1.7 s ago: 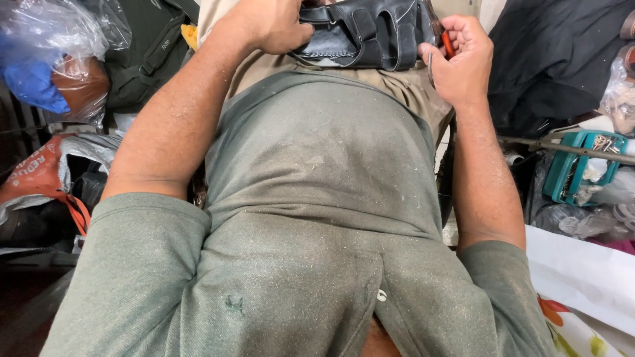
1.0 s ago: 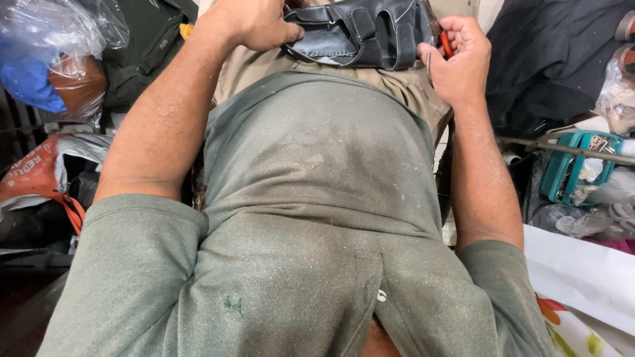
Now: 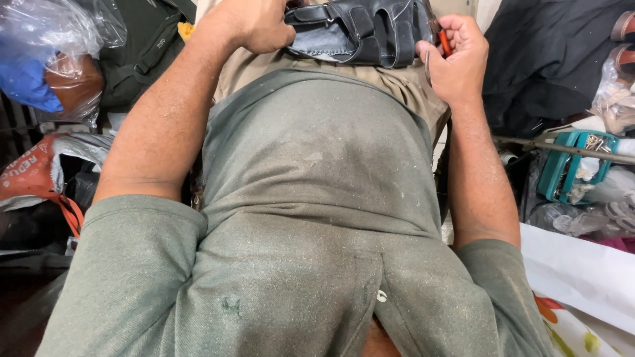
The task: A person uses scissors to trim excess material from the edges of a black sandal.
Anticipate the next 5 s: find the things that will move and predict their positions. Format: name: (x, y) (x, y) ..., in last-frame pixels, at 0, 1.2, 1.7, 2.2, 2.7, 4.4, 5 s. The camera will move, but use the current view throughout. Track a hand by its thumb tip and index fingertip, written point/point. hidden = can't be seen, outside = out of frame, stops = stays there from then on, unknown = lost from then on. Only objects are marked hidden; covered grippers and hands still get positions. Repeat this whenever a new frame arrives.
black sandal: (355, 34) (355, 35) (359, 36) (368, 32) (357, 33) outside outside
scissors with an orange handle: (439, 34) (440, 34) (444, 32) (441, 29) (442, 30) (510, 9) outside
left hand: (284, 31)/(289, 24) (287, 40)/(310, 22) (293, 41)/(310, 25) (361, 39)/(337, 16) (335, 27)/(326, 38) outside outside
right hand: (420, 43)/(436, 27) (421, 44)/(438, 25) (427, 43)/(445, 24) (424, 40)/(441, 23) (424, 41)/(441, 23) (477, 24)/(514, 4) outside

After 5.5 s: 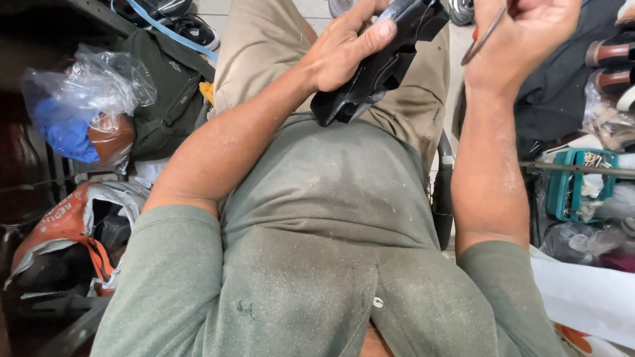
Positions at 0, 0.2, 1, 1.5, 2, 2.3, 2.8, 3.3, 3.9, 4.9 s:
black sandal: (382, 61) (385, 64) (337, 110) (357, 124) (356, 128) (356, 127) (355, 126) (369, 65) outside (412, 13)
scissors with an orange handle: (492, 22) (463, 20) (454, 103) (443, 122) (438, 123) (448, 120) (441, 114) (477, 65) (449, 48) (436, 60)
left hand: (389, 25)/(398, 17) (402, 30)/(396, 30) (351, 97)/(348, 97) (387, 117)/(347, 97) (384, 120)/(349, 98) (385, 118)/(349, 99) (386, 116)/(348, 96) (375, 29)/(334, 47) outside (373, 49)/outside
right hand: outside (436, 9)/outside (424, 128)/(451, 88) (420, 146)/(443, 114) (440, 116)/(453, 120) (429, 116)/(462, 125) (439, 101)/(452, 119) (446, 76)/(469, 60) (408, 62)/(426, 22) (403, 77)/(425, 36)

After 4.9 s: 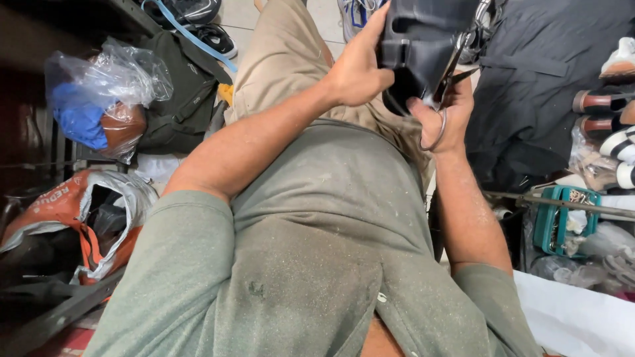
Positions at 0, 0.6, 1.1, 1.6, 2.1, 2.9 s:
black sandal: (425, 45) (414, 56) (323, 14) outside outside outside
scissors with an orange handle: (443, 87) (439, 104) (447, 70) (465, 34) (448, 21) (445, 25)
left hand: (387, 72)/outside (407, 87)/(388, 13) unknown
right hand: (412, 99)/(435, 66) (417, 98)/(427, 80) (428, 61)/(442, 59) (449, 42)/(468, 25) (437, 34)/(450, 12) (438, 27)/(450, 28)

